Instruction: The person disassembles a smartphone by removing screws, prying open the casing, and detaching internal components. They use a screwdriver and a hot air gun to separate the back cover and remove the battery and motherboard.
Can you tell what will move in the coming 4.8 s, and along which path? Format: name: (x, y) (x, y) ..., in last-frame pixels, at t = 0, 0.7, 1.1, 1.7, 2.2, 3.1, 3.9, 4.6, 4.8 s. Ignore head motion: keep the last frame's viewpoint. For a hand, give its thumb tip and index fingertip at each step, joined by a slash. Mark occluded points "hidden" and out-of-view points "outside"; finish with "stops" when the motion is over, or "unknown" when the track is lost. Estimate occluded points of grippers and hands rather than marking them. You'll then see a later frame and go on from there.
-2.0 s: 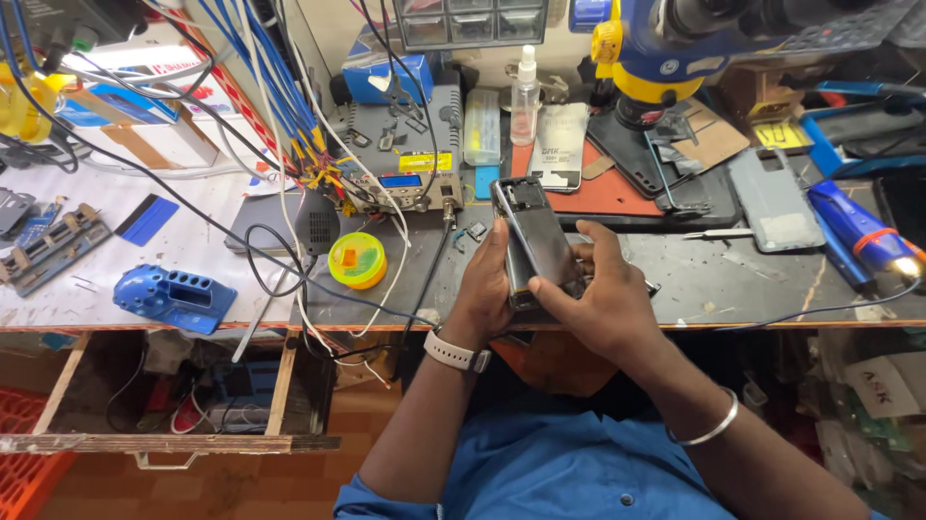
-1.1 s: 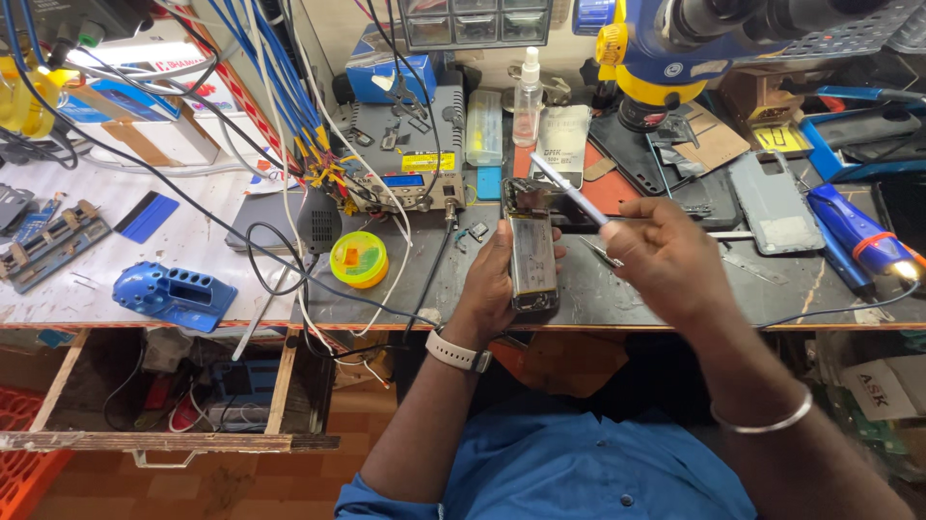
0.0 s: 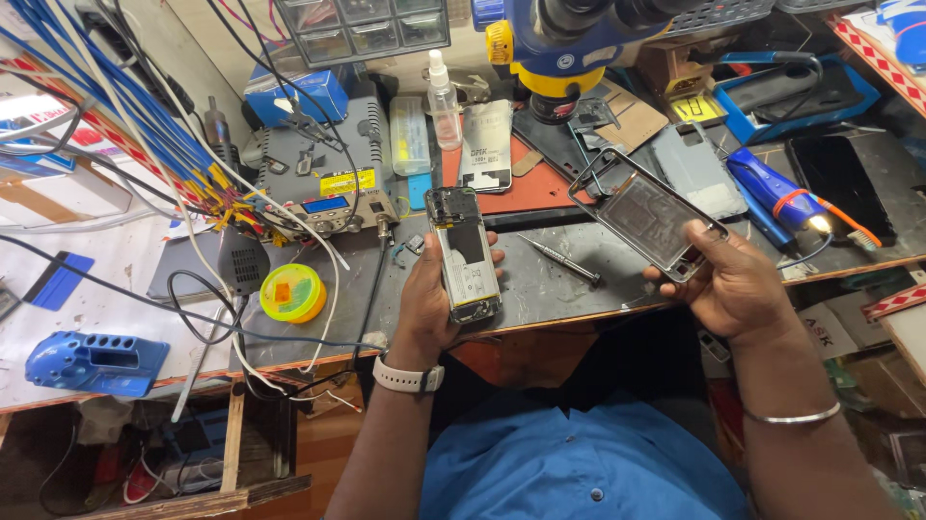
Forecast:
smartphone chassis: (463, 256) (470, 256) (473, 256) (474, 255) (492, 263) (493, 262) (502, 266) stops
phone back cover: (645, 214) (694, 194) (724, 173) (696, 157) stops
motherboard cover plate: (456, 212) (463, 213) (465, 214) (466, 212) (496, 224) (585, 133) (702, 135) stops
silver phone battery with yellow edges: (467, 270) (475, 270) (477, 270) (478, 269) (491, 283) (491, 276) (499, 282) stops
left hand: (424, 235)/(474, 227) (431, 236)/(480, 226) (434, 235)/(484, 228) (433, 233)/(482, 224) (459, 241)/(510, 248) (461, 237)/(508, 234) (473, 250)/(513, 243) (481, 256)/(520, 255) (478, 252)/(517, 248)
right hand: (700, 224)/(666, 219) (752, 235)/(725, 205) (729, 204)/(785, 177) (674, 212)/(738, 167) (504, 247)/(517, 206) (600, 145)/(597, 145) (532, 254)/(534, 236) (521, 252)/(523, 238) (520, 250)/(532, 237)

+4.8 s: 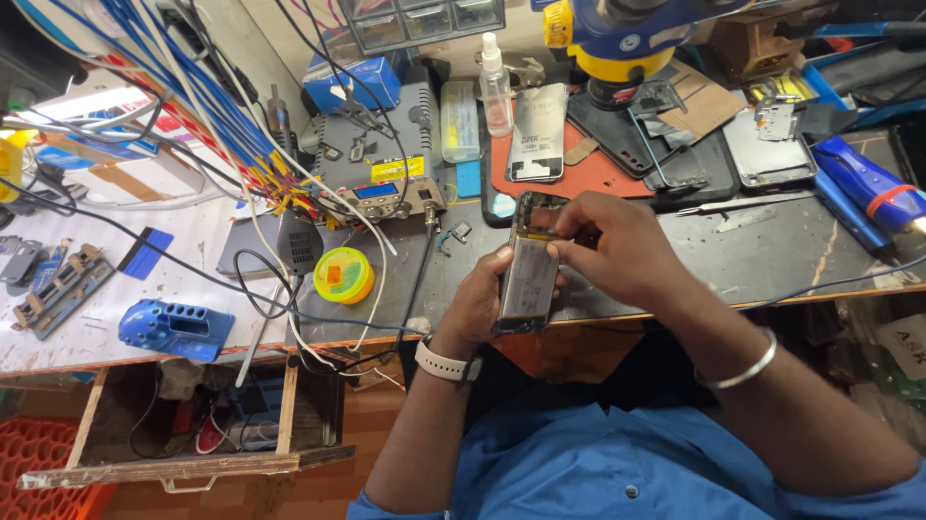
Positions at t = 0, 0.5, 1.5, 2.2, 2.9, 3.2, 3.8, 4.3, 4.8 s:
smartphone chassis: (532, 261) (515, 248) (524, 232) (518, 231) (527, 238) (515, 227) (504, 223) (500, 220) (493, 222)
small metal screwdriver: (608, 254) (608, 254) (593, 283) (570, 285) (588, 265) (568, 300) (536, 286) (536, 293) (530, 283)
silver phone battery with yellow edges: (530, 279) (517, 258) (530, 241) (525, 239) (534, 246) (521, 234) (511, 226) (508, 225) (501, 226)
left hand: (510, 246)/(552, 243) (482, 232)/(528, 223) (500, 243)/(507, 217) (495, 241)/(503, 219) (506, 247)/(514, 222) (492, 238)/(498, 216) (485, 233)/(488, 218) (488, 234)/(486, 217) (481, 243)/(479, 225)
right hand: (553, 247)/(567, 233) (611, 264)/(629, 239) (597, 287)/(601, 278) (557, 291)/(566, 278) (574, 272)/(574, 267) (565, 307)/(568, 291) (552, 318)/(542, 296) (539, 314)/(538, 274) (534, 306)/(528, 267)

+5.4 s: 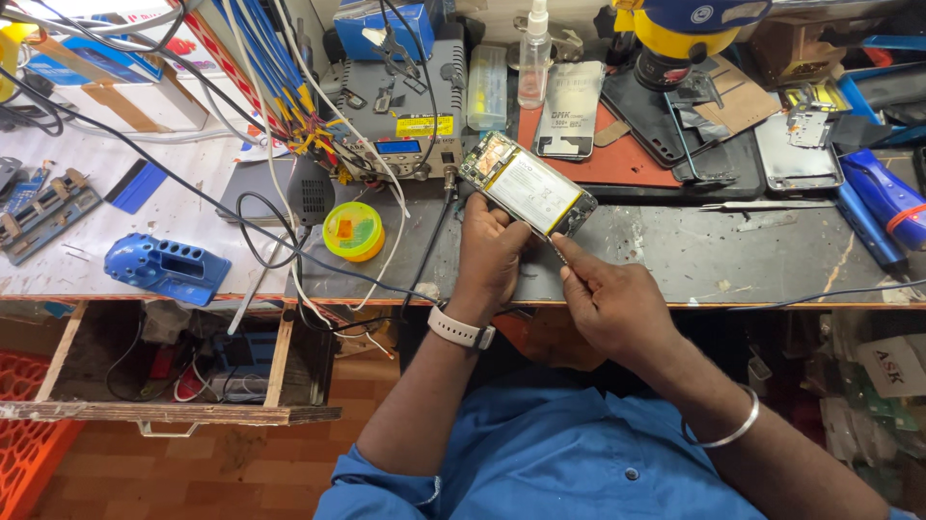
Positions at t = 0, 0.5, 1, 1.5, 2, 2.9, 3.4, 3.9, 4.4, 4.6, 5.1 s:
smartphone chassis: (527, 186) (528, 186) (540, 189) (567, 205) (566, 204) (593, 194) (558, 181) (564, 178) (573, 186) (581, 184) (581, 184)
small metal screwdriver: (558, 253) (560, 254) (557, 260) (606, 235) (593, 242) (651, 218) (588, 250) (558, 253) (570, 259) (569, 259) (562, 255)
silver phone battery with yellow edges: (534, 191) (536, 190) (546, 194) (573, 216) (568, 213) (563, 196) (560, 187) (565, 188) (571, 198) (579, 197) (582, 195)
left hand: (529, 226)/(512, 185) (531, 218)/(515, 188) (536, 222)/(523, 186) (555, 245)/(553, 198) (557, 233)/(555, 198) (590, 253)/(593, 196) (528, 210)/(547, 172) (529, 215)/(549, 169) (534, 226)/(558, 177) (536, 229)/(561, 181) (547, 226)/(569, 175)
right hand: (565, 272)/(556, 237) (566, 269)/(568, 263) (569, 279)/(559, 284) (569, 268)/(609, 211) (569, 270)/(600, 222) (613, 233)/(618, 228) (602, 250)/(583, 247) (567, 271)/(557, 288) (575, 276)/(568, 263) (575, 270)/(565, 278) (582, 259)/(574, 278)

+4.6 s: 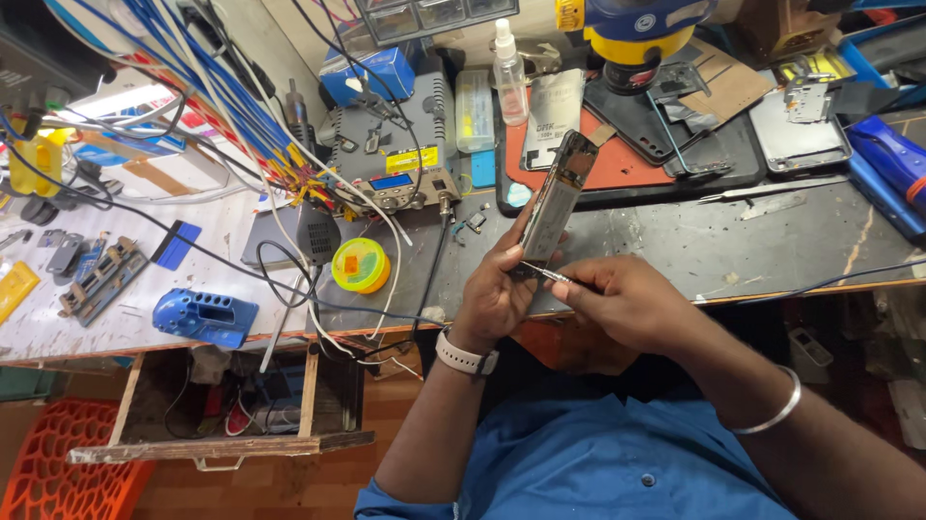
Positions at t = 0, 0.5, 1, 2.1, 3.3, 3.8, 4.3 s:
smartphone chassis: (556, 204) (553, 204) (542, 206) (530, 210) (483, 206) (555, 214) (570, 225)
small metal screwdriver: (554, 276) (545, 274) hidden hidden (590, 219) (847, 81) (669, 228)
silver phone battery with yellow edges: (550, 218) (546, 218) (549, 216) hidden (558, 224) (808, 111) (795, 121)
left hand: (516, 252)/(539, 201) (525, 249)/(544, 196) (543, 265)/(533, 202) (550, 273)/(524, 221) (462, 244)/(482, 209) (528, 241)/(531, 207) (558, 249)/(544, 226)
right hand: (560, 287)/(554, 294) (565, 275)/(562, 293) (553, 286)/(544, 300) (555, 283)/(539, 297) (560, 226)/(574, 225) (820, 99)/(842, 114) (662, 236)/(664, 216)

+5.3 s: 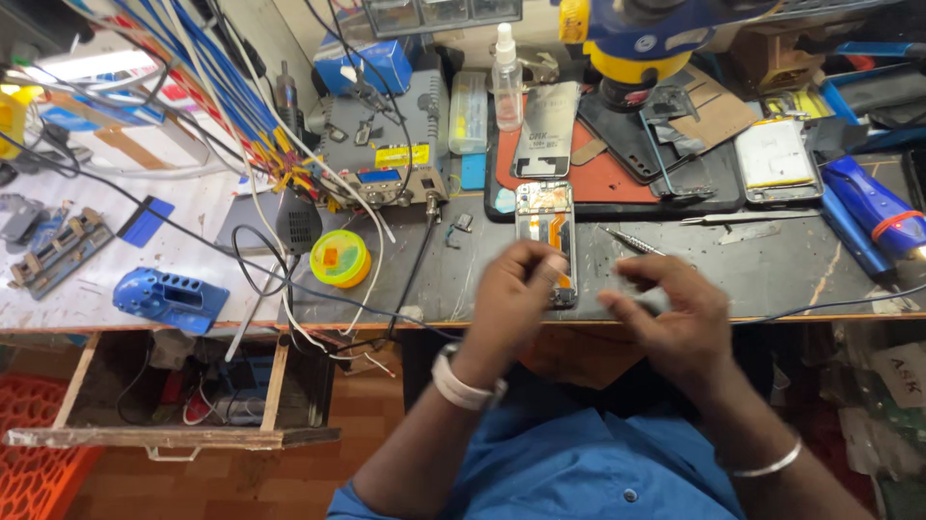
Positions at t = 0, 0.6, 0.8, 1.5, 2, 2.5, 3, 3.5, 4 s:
smartphone chassis: (546, 243) (546, 243) (546, 243) (546, 243) (534, 260) (594, 306) (595, 323) (597, 338) (580, 322)
left hand: (562, 258)/(562, 262) (539, 252)/(484, 208) (529, 245)/(483, 207) (499, 229)/(464, 191) (489, 259)/(469, 224) (519, 328)/(542, 305) (543, 354)/(557, 327) (514, 280)/(522, 270) (507, 268)/(524, 270)
right hand: (607, 293)/(624, 265) (741, 191)/(748, 193) (789, 124)/(796, 124) (797, 95)/(779, 88) (581, 314)/(589, 278) (590, 335)/(577, 313) (589, 339)/(568, 316) (615, 334)/(532, 369) (655, 326)/(627, 327)

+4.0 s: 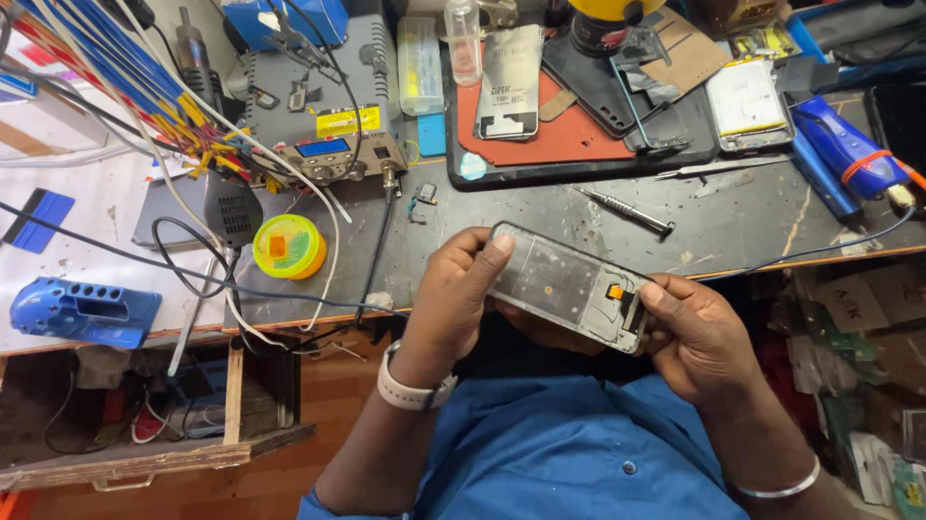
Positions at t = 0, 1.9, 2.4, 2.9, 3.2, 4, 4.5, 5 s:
smartphone chassis: (567, 287) (660, 296) (668, 370) (677, 447) (682, 494) (631, 425) (729, 459) (689, 327)
right hand: (658, 290)/(628, 293) (761, 371)/(762, 357) unknown

